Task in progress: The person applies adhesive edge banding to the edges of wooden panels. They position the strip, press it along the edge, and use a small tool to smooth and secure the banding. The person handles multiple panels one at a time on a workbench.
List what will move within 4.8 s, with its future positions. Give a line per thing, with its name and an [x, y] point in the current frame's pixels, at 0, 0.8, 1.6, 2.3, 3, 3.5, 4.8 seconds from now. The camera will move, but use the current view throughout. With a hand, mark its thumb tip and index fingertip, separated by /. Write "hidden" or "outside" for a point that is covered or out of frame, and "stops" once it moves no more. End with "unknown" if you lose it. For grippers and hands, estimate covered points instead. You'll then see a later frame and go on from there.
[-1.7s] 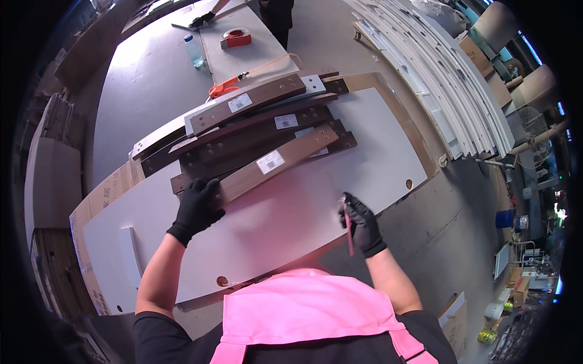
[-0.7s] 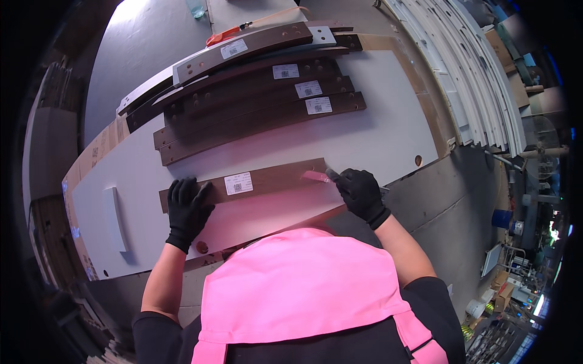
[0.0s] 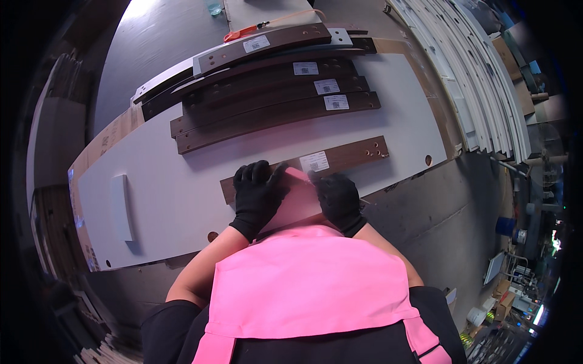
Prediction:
metal scraper blade: [314, 183] [239, 213] [371, 194] [331, 161] [335, 171] [333, 171] [320, 174]
brown panel with green sticker: [308, 165] [309, 166] [177, 156] [232, 178] [263, 175] [286, 171] [309, 161]
left hand: [278, 190]/[280, 165] [252, 172]/[255, 171] [199, 180]/[197, 177] [227, 193]/[225, 165] [261, 193]/[259, 163] [246, 203]/[243, 170] [265, 201]/[267, 167]
right hand: [322, 186]/[311, 171] [241, 216]/[229, 207] [372, 190]/[373, 171] [333, 165]/[322, 155] [339, 176]/[328, 161] [338, 175]/[330, 162] [320, 186]/[314, 173]

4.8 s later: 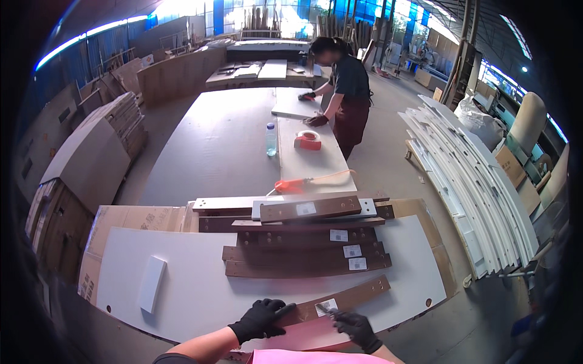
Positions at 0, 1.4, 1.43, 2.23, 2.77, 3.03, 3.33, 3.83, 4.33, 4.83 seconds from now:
metal scraper blade: [335, 316] [385, 292] [386, 292] [375, 294] [347, 304] [335, 306] [302, 310] [326, 308] [258, 311] [328, 342]
brown panel with green sticker: [328, 305] [316, 293] [316, 293] [303, 295] stops
left hand: [285, 329]/[293, 304] [294, 314]/[304, 293] [281, 309]/[292, 289] [261, 312]/[274, 294] [264, 310]/[276, 292] [268, 300]/[276, 292] [275, 293]/[281, 291] [285, 289]/[283, 287] [280, 292]/[285, 290] [275, 310]/[285, 286]
right hand: [334, 325]/[330, 315] [384, 299]/[385, 287] [386, 298]/[387, 285] [375, 298]/[368, 287] [348, 307]/[344, 295] [336, 309]/[332, 299] [302, 314]/[299, 306] [330, 315]/[325, 300] [259, 316]/[255, 306] [325, 335]/[327, 320]

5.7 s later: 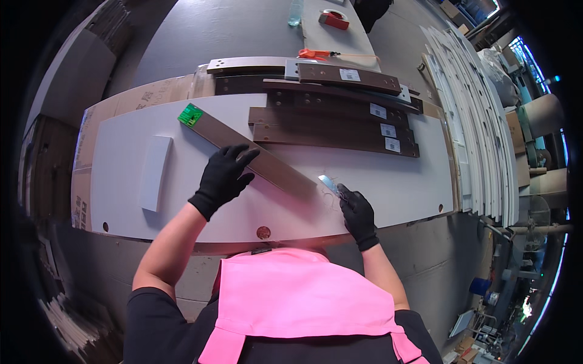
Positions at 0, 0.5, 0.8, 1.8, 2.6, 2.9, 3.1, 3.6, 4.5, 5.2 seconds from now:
metal scraper blade: [339, 192] [316, 206] [334, 195] [323, 192] [266, 197] [316, 219] [362, 225] [336, 174] [376, 188] [320, 201]
brown panel with green sticker: [250, 156] [252, 159] [262, 162] [319, 180] stops
left hand: [251, 176]/[254, 154] [255, 180]/[270, 153] [276, 186]/[286, 157] [272, 184]/[275, 168] [259, 170]/[262, 172] [261, 170]/[267, 160] [265, 196]/[272, 182] [264, 190]/[265, 188] [264, 195]/[271, 166] [253, 189]/[264, 161]
right hand: [341, 201]/[338, 187] [318, 211]/[309, 197] [337, 207]/[334, 190] [326, 199]/[322, 181] [271, 205]/[266, 192] [310, 214]/[301, 197] [368, 215]/[371, 193] [332, 177]/[342, 154] [379, 182]/[370, 179] [327, 214]/[331, 192]

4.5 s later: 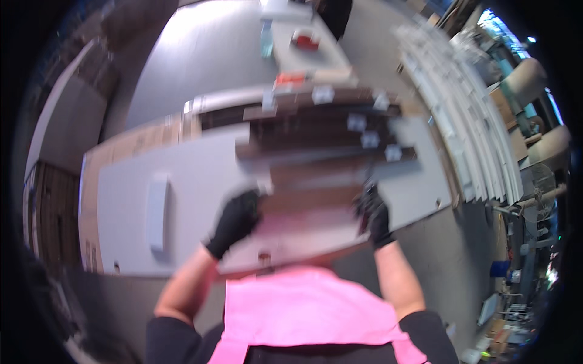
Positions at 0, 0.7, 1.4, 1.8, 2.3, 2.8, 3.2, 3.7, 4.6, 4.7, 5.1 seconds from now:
metal scraper blade: [367, 198] [315, 220] [372, 198] [361, 198] [370, 214] [377, 220] [387, 183] [384, 188] [329, 200] [335, 198] [342, 198]
brown panel with green sticker: [305, 198] [310, 200] [178, 188] [156, 193] [146, 188] stops
long brown panel with white label: [344, 166] [344, 166] [344, 166] [344, 166] [344, 166] [348, 163] [303, 189] [304, 192] [314, 190] [313, 189] [338, 183]
left hand: [261, 223]/[262, 195] [250, 219]/[256, 191] [199, 244]/[168, 212] [165, 229]/[137, 212] [146, 221]/[133, 199] [290, 178]/[302, 163] [247, 208]/[252, 185] [255, 207]/[266, 185] [288, 207]/[293, 186] [286, 210]/[287, 186] [271, 213]/[273, 189]
right hand: [369, 192]/[361, 191] [324, 231]/[324, 210] [369, 196]/[375, 180] [355, 197]/[358, 182] [366, 211]/[371, 199] [384, 212]/[377, 207] [385, 185]/[382, 176] [384, 192]/[376, 181] [328, 200]/[325, 184] [337, 199]/[334, 191] [339, 202]/[335, 187]

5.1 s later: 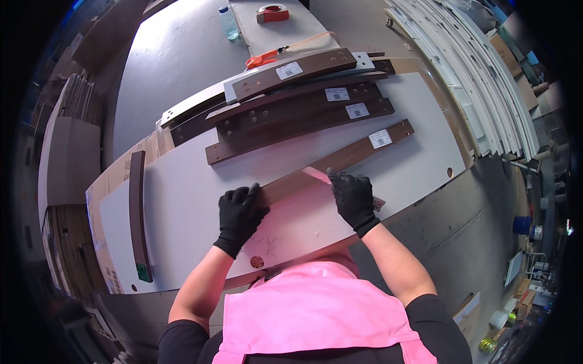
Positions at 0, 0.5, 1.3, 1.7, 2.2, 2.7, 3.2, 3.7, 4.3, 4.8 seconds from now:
metal scraper blade: [335, 183] [295, 200] [375, 224] [364, 191] [323, 194] [348, 152] [382, 168] [372, 180] [344, 185] [306, 201]
long brown panel with white label: [326, 167] [327, 166] [334, 169] [385, 145] [287, 193] [264, 194] [277, 192] [274, 195] [275, 193] [312, 182]
left hand: [260, 211]/[256, 186] [255, 189]/[258, 188] [286, 212]/[284, 191] [316, 213]/[315, 185] [246, 226]/[236, 203] [276, 211]/[260, 181] [335, 219]/[346, 204] [264, 211]/[271, 189] [240, 223]/[230, 194] [261, 211]/[258, 188]
right hand: [332, 187]/[325, 172] [294, 198]/[288, 191] [377, 207]/[374, 193] [379, 178]/[370, 173] [314, 204]/[315, 201] [347, 157]/[337, 151] [386, 171]/[381, 158] [377, 183]/[362, 169] [346, 187]/[337, 169] [312, 200]/[299, 183]

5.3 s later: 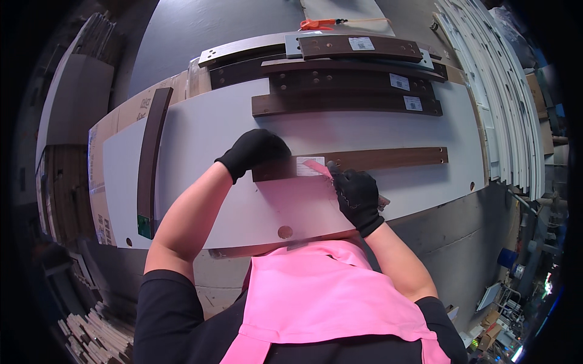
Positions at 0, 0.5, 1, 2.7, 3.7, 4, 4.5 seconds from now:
metal scraper blade: [336, 177] [333, 178] [323, 183] [436, 150] [371, 165] [280, 185] [398, 222]
long brown panel with white label: [355, 161] [352, 163] [352, 164] [360, 154] [375, 155] [375, 155] [381, 154]
left hand: [280, 153]/[283, 154] [285, 153]/[285, 154] [286, 154]/[285, 154] [245, 190]/[254, 168] [247, 189]/[226, 153] [207, 184]/[196, 162] [336, 172]/[334, 158]
right hand: [338, 180]/[330, 160] [335, 184]/[328, 165] [326, 187]/[317, 168] [436, 156]/[436, 145] [354, 168]/[354, 157] [289, 198]/[285, 180] [410, 198]/[416, 177]

